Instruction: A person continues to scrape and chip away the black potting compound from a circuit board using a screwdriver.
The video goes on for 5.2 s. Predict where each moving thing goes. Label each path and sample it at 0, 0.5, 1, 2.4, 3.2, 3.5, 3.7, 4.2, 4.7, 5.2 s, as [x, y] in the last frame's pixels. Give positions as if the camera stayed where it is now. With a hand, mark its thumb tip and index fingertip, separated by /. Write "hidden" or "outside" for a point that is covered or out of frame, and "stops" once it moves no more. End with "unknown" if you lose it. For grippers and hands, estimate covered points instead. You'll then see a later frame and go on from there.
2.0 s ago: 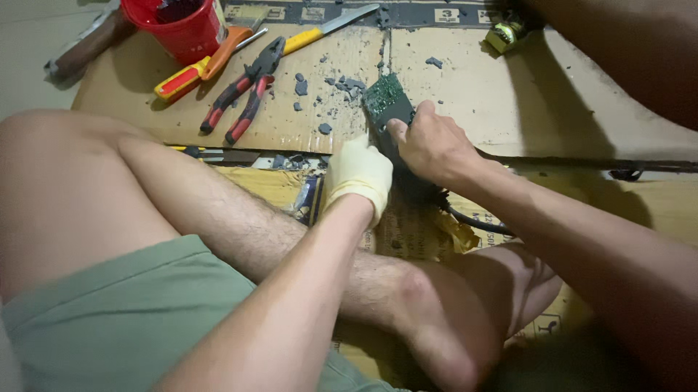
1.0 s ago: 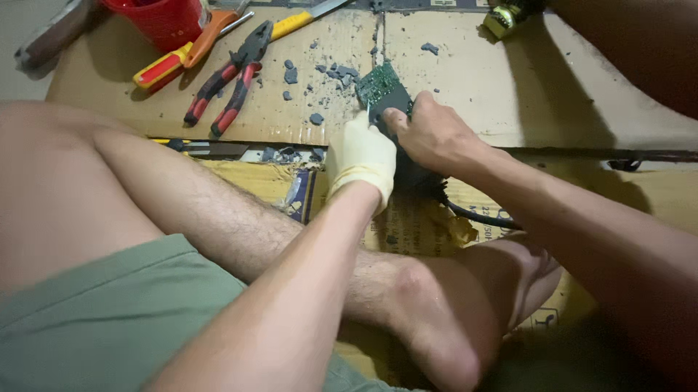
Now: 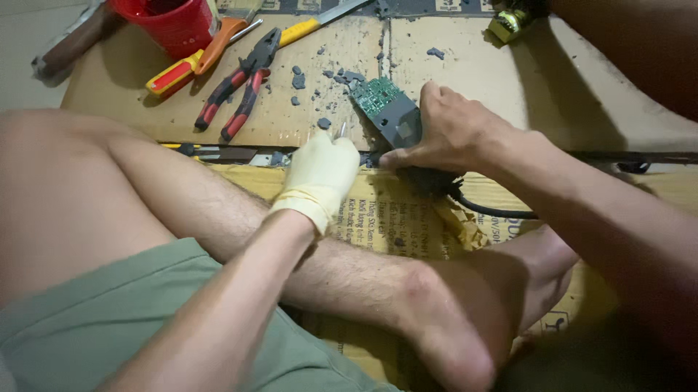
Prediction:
green circuit board in black potting compound: [399, 128] [380, 120] [378, 118] [385, 117] [391, 119] [385, 117] [380, 115] [379, 123] [380, 118] [385, 122]
thin metal-shaft screwdriver: [342, 132] [343, 124] [359, 115] hidden hidden [354, 94] [343, 94] [338, 126] [349, 117] [360, 112]
large dark gray chunk of potting compound: hidden hidden hidden [364, 97] [368, 96] [369, 95] [372, 92] [389, 62] [409, 30] [409, 30]
left hand: [341, 142]/[340, 143] [334, 136]/[344, 145] [347, 141]/[358, 141] [353, 133]/[365, 133] [361, 117]/[366, 123] [359, 97]/[362, 100] [338, 107]/[340, 129] [332, 138]/[334, 157] [343, 124]/[353, 114] [354, 123]/[356, 122]
right hand: [387, 164]/[423, 119] [372, 145]/[393, 103] [375, 144]/[396, 105] [376, 146]/[394, 101] [370, 147]/[394, 102] [367, 133]/[394, 102] [357, 121]/[375, 92] [388, 68]/[395, 89] [369, 139]/[396, 104] [375, 143]/[394, 108]

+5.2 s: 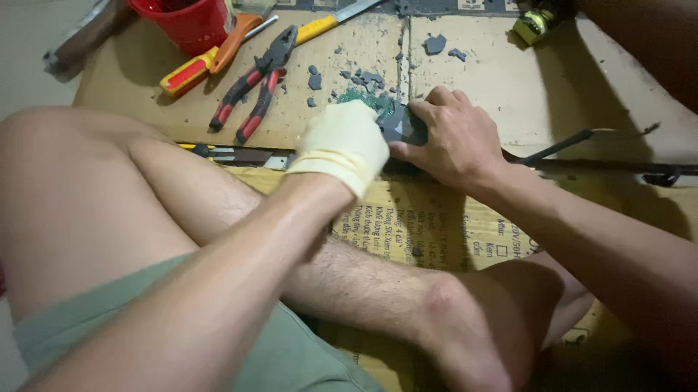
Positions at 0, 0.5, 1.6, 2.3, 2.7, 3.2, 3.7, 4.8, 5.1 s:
green circuit board in black potting compound: [404, 126] [401, 110] [406, 131] [385, 119] [394, 126] [390, 144] [418, 140] [412, 120] [410, 119]
thin metal-shaft screwdriver: [380, 117] hidden [360, 99] [339, 110] [352, 121] [366, 141] [402, 133] [392, 113] [388, 107]
left hand: [373, 128]/[375, 127] [395, 118]/[389, 119] [359, 113]/[369, 113] [338, 118]/[340, 116] [345, 134]/[347, 121] [362, 144]/[370, 146] [393, 149]/[393, 150] [383, 136]/[390, 116] [381, 126]/[387, 108]
right hand: [393, 149]/[413, 112] [411, 133]/[420, 125] [413, 90]/[422, 113] [364, 146]/[389, 97] [389, 162]/[417, 112] [383, 176]/[402, 132] [412, 172]/[429, 123] [398, 139]/[431, 111] [396, 139]/[431, 111]

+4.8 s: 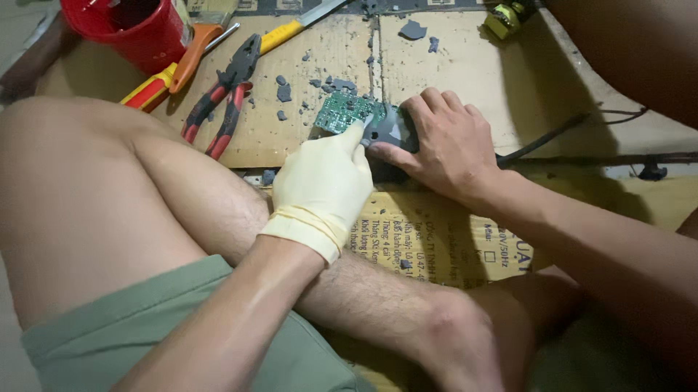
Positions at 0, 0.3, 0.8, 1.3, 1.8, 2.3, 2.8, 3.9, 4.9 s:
thin metal-shaft screwdriver: [365, 123] [361, 117] [361, 122] [360, 128] [360, 133] [356, 136] hidden [363, 147] [365, 137]
left hand: [358, 149]/[364, 126] [355, 138]/[360, 117] [357, 122]/[360, 119] [353, 118]/[362, 124] [337, 132]/[346, 129] [348, 149]/[360, 146] [355, 153]/[352, 154] [355, 138]/[367, 147] [350, 121]/[362, 146]
right hand: [375, 148]/[406, 116] [372, 149]/[406, 116] [373, 149]/[406, 118] [372, 144]/[404, 117] [367, 154]/[403, 118] [368, 155]/[405, 116] [374, 156]/[401, 116] [372, 156]/[406, 116] [368, 161]/[406, 120]

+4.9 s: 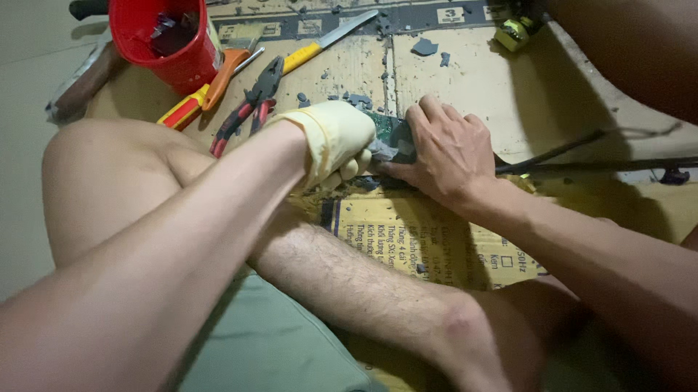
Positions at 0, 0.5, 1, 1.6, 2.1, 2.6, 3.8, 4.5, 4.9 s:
thin metal-shaft screwdriver: [376, 147] [378, 136] [372, 140] [373, 139] [373, 138] [363, 147] hidden [371, 160] [374, 160]
left hand: [363, 133]/[373, 156] [362, 163]/[364, 162] [367, 168]/[362, 161] [371, 145]/[364, 157] [356, 143]/[346, 153] [357, 137]/[366, 159] [361, 150]/[347, 156] [364, 142]/[362, 165] [363, 135]/[358, 150]

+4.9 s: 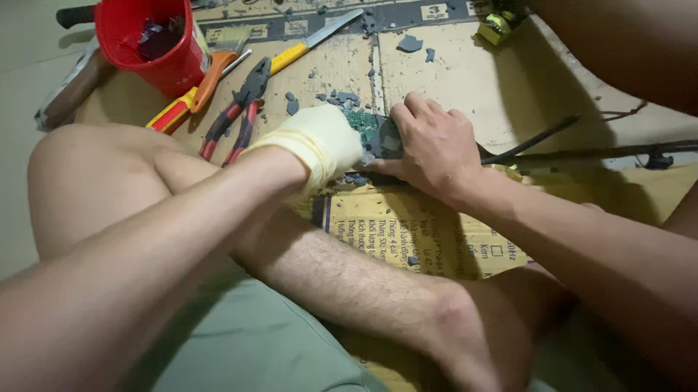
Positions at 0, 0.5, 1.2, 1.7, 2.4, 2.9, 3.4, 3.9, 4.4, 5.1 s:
thin metal-shaft screwdriver: [364, 155] [362, 146] [359, 136] [359, 134] [358, 135] [356, 136] [355, 139] [354, 141] [353, 143] [345, 132]
left hand: [352, 131]/[348, 145] [354, 148]/[350, 153] [349, 138]/[350, 144] [343, 155]/[344, 156] [348, 142]/[353, 151] [342, 159]/[347, 154] [350, 143]/[354, 151] [347, 149]/[349, 159] [345, 128]/[351, 143] [340, 131]/[333, 134]

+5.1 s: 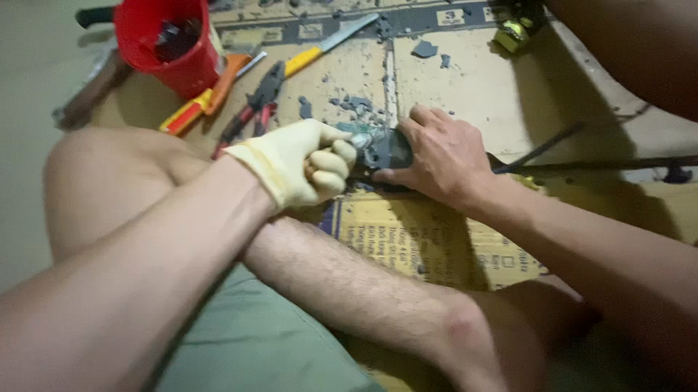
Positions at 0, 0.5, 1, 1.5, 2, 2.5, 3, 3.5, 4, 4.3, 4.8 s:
green circuit board in black potting compound: [388, 147] [392, 145] [382, 136] [389, 155] [384, 105] [383, 169] [392, 149] [392, 148] [395, 151] [397, 155] [393, 150]
thin metal-shaft screwdriver: [358, 139] [346, 145] [353, 145] [349, 153] [342, 141] [337, 175] [354, 175] [357, 171] [361, 172] [363, 173] [366, 174]
left hand: [352, 138]/[345, 141] [348, 148]/[350, 139] [347, 150]/[352, 142] [342, 158]/[346, 147] [331, 158]/[342, 156] [326, 172]/[330, 180] [345, 180]/[352, 184] [353, 175]/[352, 187] [343, 161]/[339, 156] [344, 147]/[335, 156] [359, 180]/[351, 182]
right hand: [377, 178]/[403, 140] [379, 159]/[403, 139] [386, 157]/[396, 124] [384, 141]/[379, 135] [383, 116]/[397, 120] [379, 201]/[390, 147] [389, 181]/[415, 137] [391, 179]/[417, 140] [385, 183]/[412, 135] [386, 185]/[412, 139] [385, 183]/[416, 140]

